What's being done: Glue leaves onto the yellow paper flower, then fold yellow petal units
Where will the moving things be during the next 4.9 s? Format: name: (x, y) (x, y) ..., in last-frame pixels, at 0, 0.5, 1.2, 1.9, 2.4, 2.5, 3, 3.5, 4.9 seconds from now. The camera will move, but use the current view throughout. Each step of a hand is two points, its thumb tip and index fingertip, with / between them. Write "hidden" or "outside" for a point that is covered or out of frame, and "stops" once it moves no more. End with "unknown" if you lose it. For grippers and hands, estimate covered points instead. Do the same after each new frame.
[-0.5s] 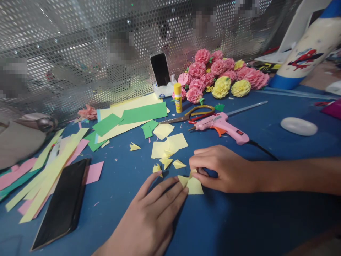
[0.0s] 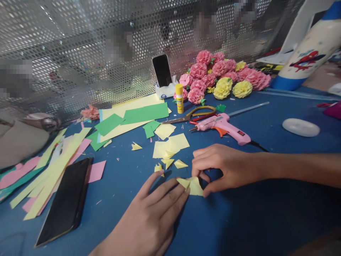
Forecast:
left hand: (175, 213)/(192, 192) (180, 215)/(190, 196) (182, 232)/(194, 209) (182, 230)/(193, 206) (183, 235)/(193, 216) (183, 236)/(194, 217) (181, 223)/(191, 207) (178, 226)/(193, 202) (169, 208)/(189, 190)
right hand: (200, 195)/(202, 185) (195, 184)/(196, 181) (197, 180)/(199, 184) (196, 186)/(197, 185) (199, 182)/(199, 187) (199, 183)/(200, 187) (199, 183)/(199, 188) (199, 184)/(200, 188) (194, 180)/(184, 172)

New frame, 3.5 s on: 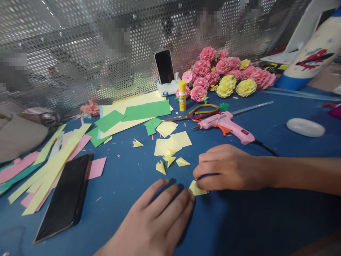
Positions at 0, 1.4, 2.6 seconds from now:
left hand: (181, 225)/(195, 200) (171, 206)/(192, 189) (187, 187)/(193, 189)
right hand: (203, 182)/(203, 187) (197, 179)/(186, 170) (200, 187)/(202, 188)

